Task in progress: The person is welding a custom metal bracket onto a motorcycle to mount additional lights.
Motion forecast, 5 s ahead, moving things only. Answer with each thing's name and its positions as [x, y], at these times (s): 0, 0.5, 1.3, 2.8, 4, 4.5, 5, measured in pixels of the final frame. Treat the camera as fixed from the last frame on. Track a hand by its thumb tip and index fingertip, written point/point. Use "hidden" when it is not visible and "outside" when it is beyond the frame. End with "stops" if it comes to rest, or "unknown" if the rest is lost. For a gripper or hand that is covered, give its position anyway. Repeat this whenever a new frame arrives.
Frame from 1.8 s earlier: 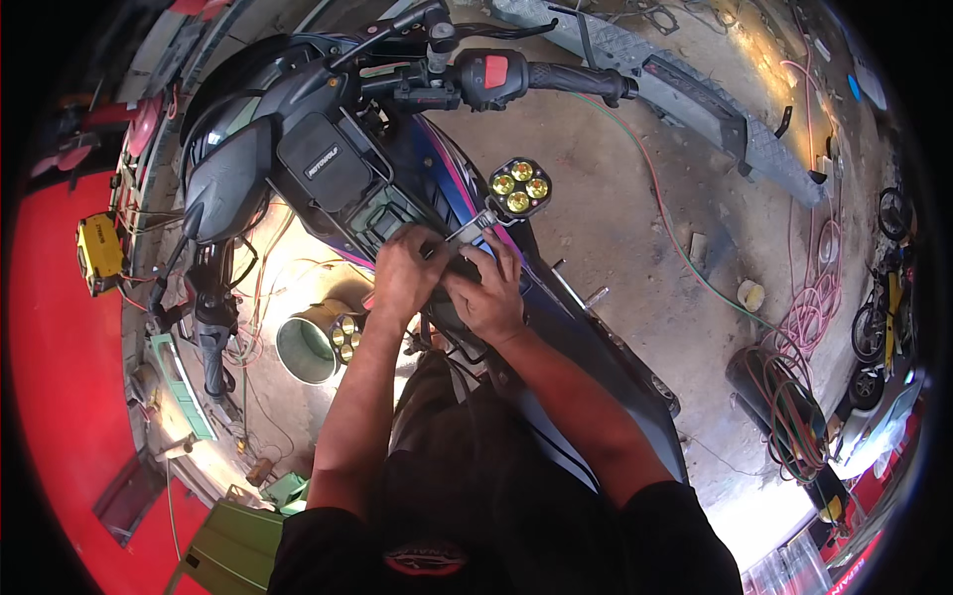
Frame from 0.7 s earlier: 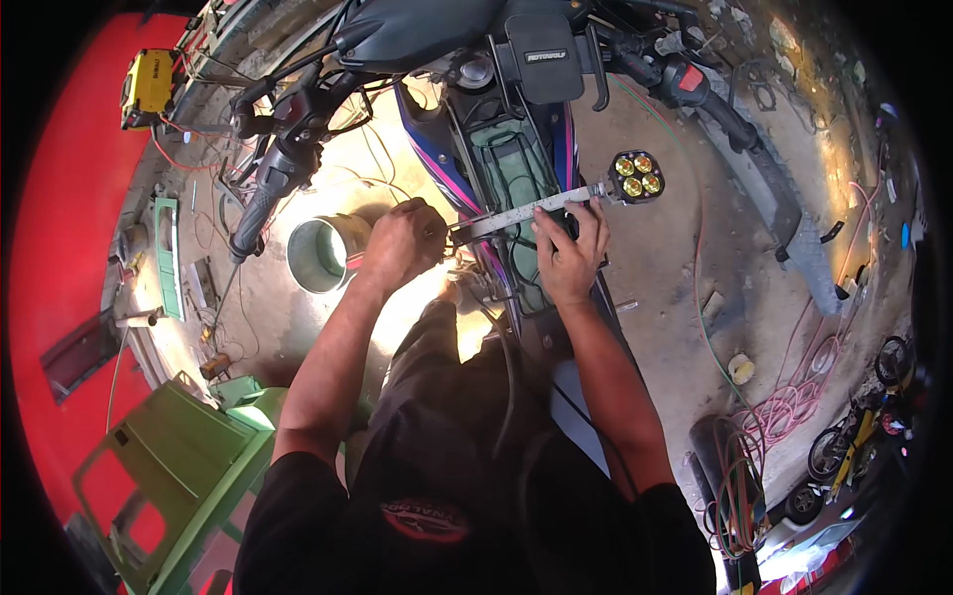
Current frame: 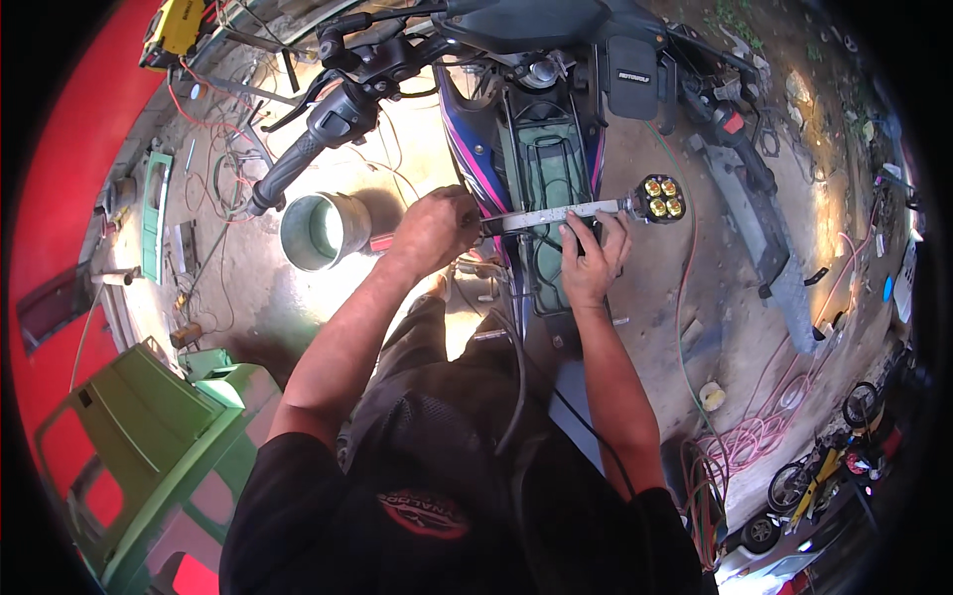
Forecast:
red-handled screwdriver: [386, 242] [395, 245] [390, 246] [396, 211] [407, 253] [409, 247] [413, 246]
left hand: [468, 222]/[469, 218] [471, 224]/[471, 218] [472, 222]/[471, 217] [432, 197]/[423, 198] [442, 213]/[436, 204] stops

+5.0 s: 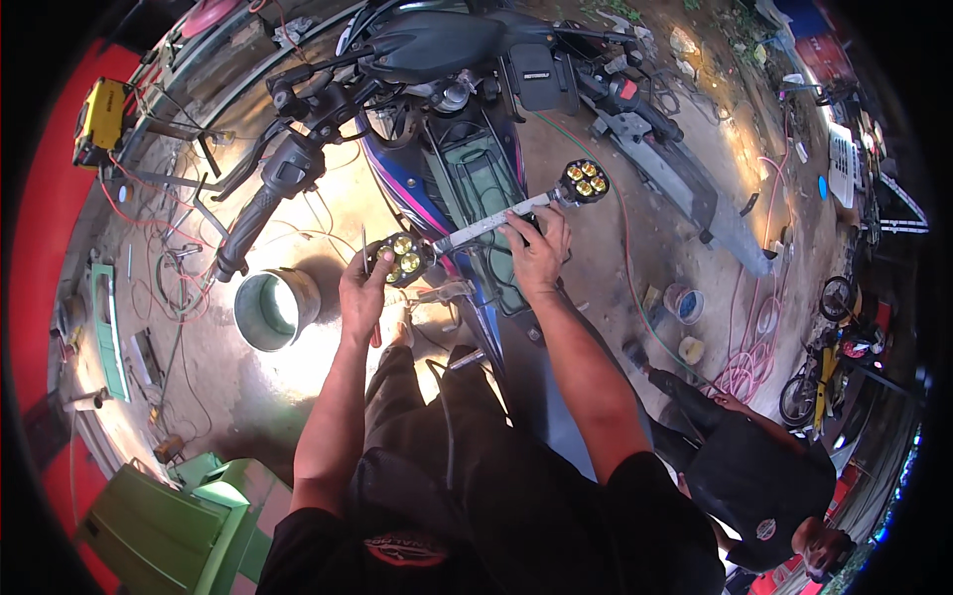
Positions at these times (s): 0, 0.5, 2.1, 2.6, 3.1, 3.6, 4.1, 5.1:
metal bar with two yellow LED lights: [488, 225] [501, 223] hidden hidden hidden hidden hidden [520, 213]
red-handled screwdriver: [371, 292] [354, 286] [181, 386] [174, 423] [168, 416] [166, 412] hidden hidden
left hand: [389, 249]/[383, 242] [357, 275]/[350, 268] [165, 389]/[171, 383] [162, 421]/[166, 417] [160, 419]/[164, 415] [172, 428]/[178, 428] [149, 390]/[154, 389] [178, 218]/[185, 209]
right hand: [503, 227]/[508, 213] [514, 229]/[523, 209] [309, 345]/[317, 339] [215, 304]/[224, 298] [165, 316]/[171, 311] [148, 335]/[156, 330] [191, 415]/[206, 414] [254, 431]/[255, 429]

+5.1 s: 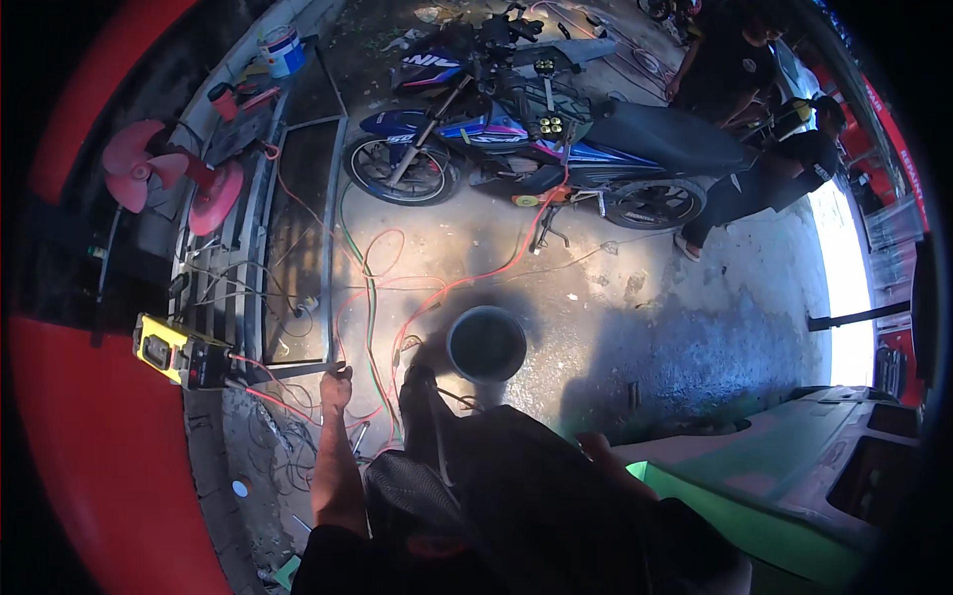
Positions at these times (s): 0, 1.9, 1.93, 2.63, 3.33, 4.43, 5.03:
black welding electrode holder with rod: hidden [274, 210] [282, 208] [293, 212] [356, 293] [424, 297] [500, 186]
silver locking pliers: hidden hidden hidden [556, 188] [548, 172] [554, 171] [560, 162]
left hand: [347, 369]/[342, 362] [297, 210]/[291, 213] [301, 215]/[294, 217] [314, 215]/[306, 224] [378, 296]/[379, 303] [447, 307]/[438, 312] [520, 186]/[517, 190]
right hand: [575, 434]/[573, 434] [528, 392]/[535, 398] [529, 388]/[537, 395] [605, 238]/[611, 237] [542, 175]/[545, 163] [556, 175]/[556, 180] [561, 168]/[563, 175]

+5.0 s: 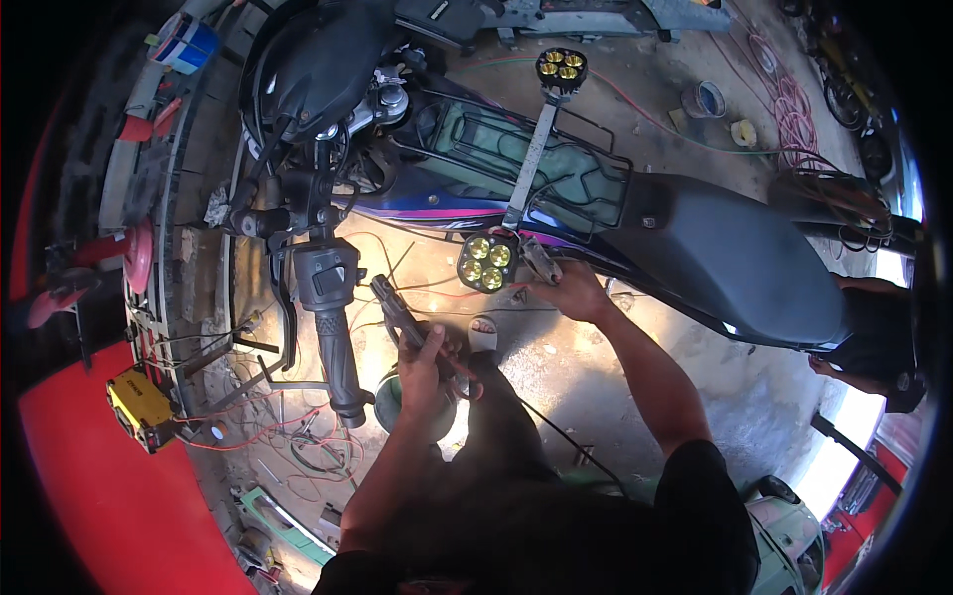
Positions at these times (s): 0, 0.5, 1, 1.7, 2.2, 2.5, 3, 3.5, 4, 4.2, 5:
black welding electrode holder with rod: [404, 320] [427, 303] [431, 298] [425, 293] [426, 290] [431, 289] [432, 287] [425, 289] [411, 377] [423, 363] [457, 364]
silver locking pliers: [541, 263] [541, 261] [538, 263] [555, 284] stops
left hand: [437, 324]/[434, 324] [475, 286]/[448, 287] [480, 284]/[457, 285] [466, 282]/[457, 281] [468, 276]/[460, 279] [463, 277]/[468, 276] [470, 268]/[464, 272] [460, 268]/[459, 279] [440, 390]/[428, 399] [453, 388]/[433, 389] [473, 384]/[436, 372]
right hand: [534, 282]/[543, 280] [538, 287]/[546, 281] [537, 284]/[542, 274] [559, 214]/[571, 175] [525, 205]/[535, 144] [524, 203]/[536, 140] [524, 199]/[532, 135] [515, 201]/[523, 138] [514, 203]/[523, 142] [516, 198]/[527, 137] [539, 174]/[535, 135]

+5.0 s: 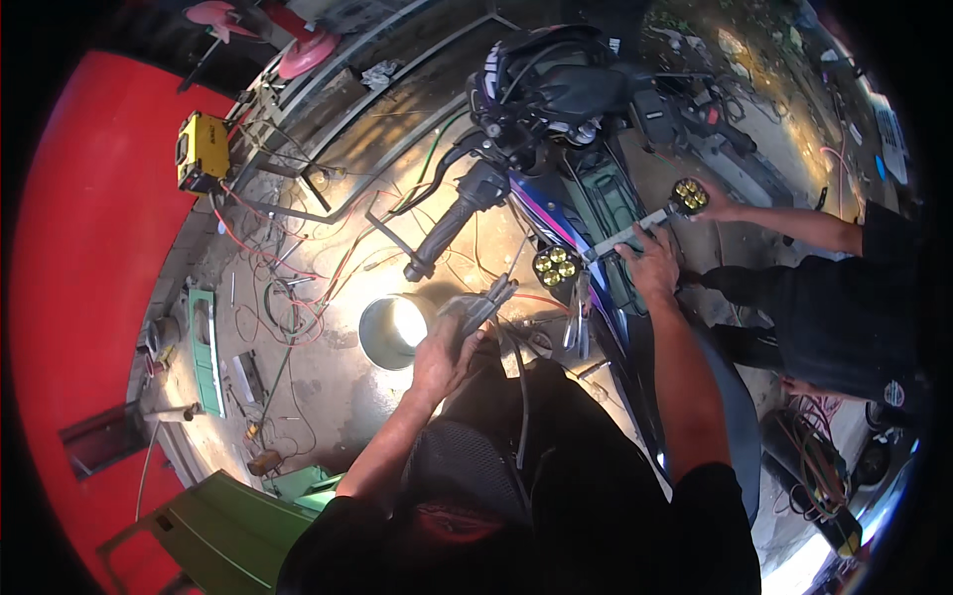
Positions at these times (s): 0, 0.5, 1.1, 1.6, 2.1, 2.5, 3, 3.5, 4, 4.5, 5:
black welding electrode holder with rod: [479, 311] [377, 378] [364, 298] [353, 331] [352, 266] [402, 283] hidden hidden hidden hidden hidden
left hand: [479, 331]/[461, 306] [411, 375]/[394, 356] [432, 250]/[414, 247] [400, 293]/[400, 282] [389, 237]/[390, 225] [429, 241]/[415, 228] [355, 379]/[345, 368] [262, 431]/[256, 429] [251, 439]/[253, 444] [234, 377]/[232, 381] [236, 378]/[239, 384]
right hand: [618, 247]/[635, 222] [617, 238]/[632, 213] [626, 222]/[639, 200] [617, 226]/[632, 202] [614, 225]/[630, 202] [626, 214]/[641, 192] [668, 232]/[679, 208] [452, 366]/[460, 357] [212, 338]/[222, 328] [300, 348]/[303, 350] [328, 406]/[334, 400]

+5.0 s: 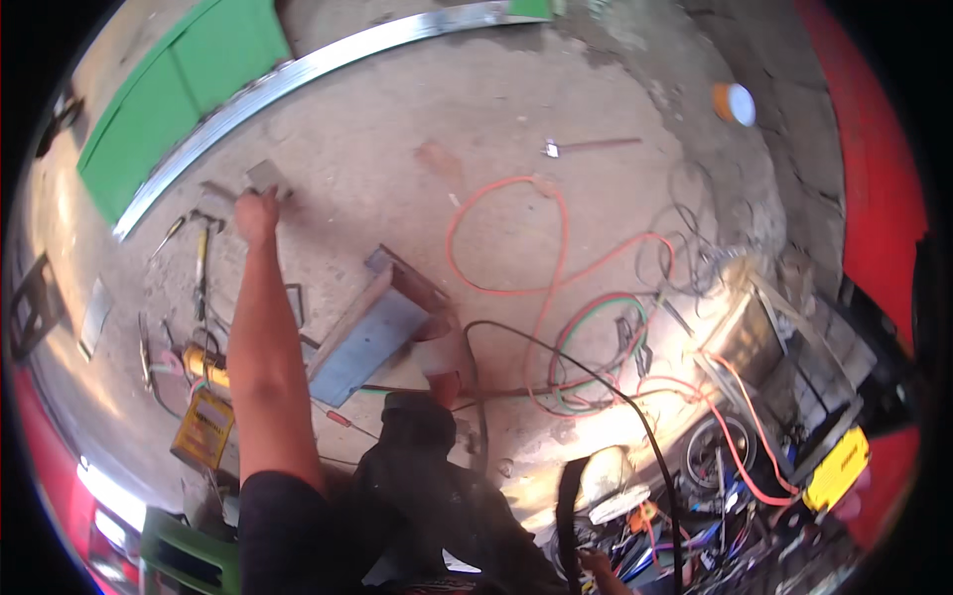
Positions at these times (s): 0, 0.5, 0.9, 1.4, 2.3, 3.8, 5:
small square metal plate: [267, 178] [551, 504] [639, 584] [645, 570] [685, 539] [678, 547] [678, 545]
left hand: [276, 182]/[259, 195] [538, 492]/[529, 472] [638, 579]/[641, 575] [647, 564]/[649, 562] [686, 540]/[687, 534] [681, 548]/[680, 544] [686, 543]/[701, 536]
right hand: [566, 552]/[568, 545] [525, 576]/[520, 573] [534, 577]/[528, 571] outside [670, 556]/[675, 552] [669, 558]/[671, 554] [676, 553]/[681, 548]

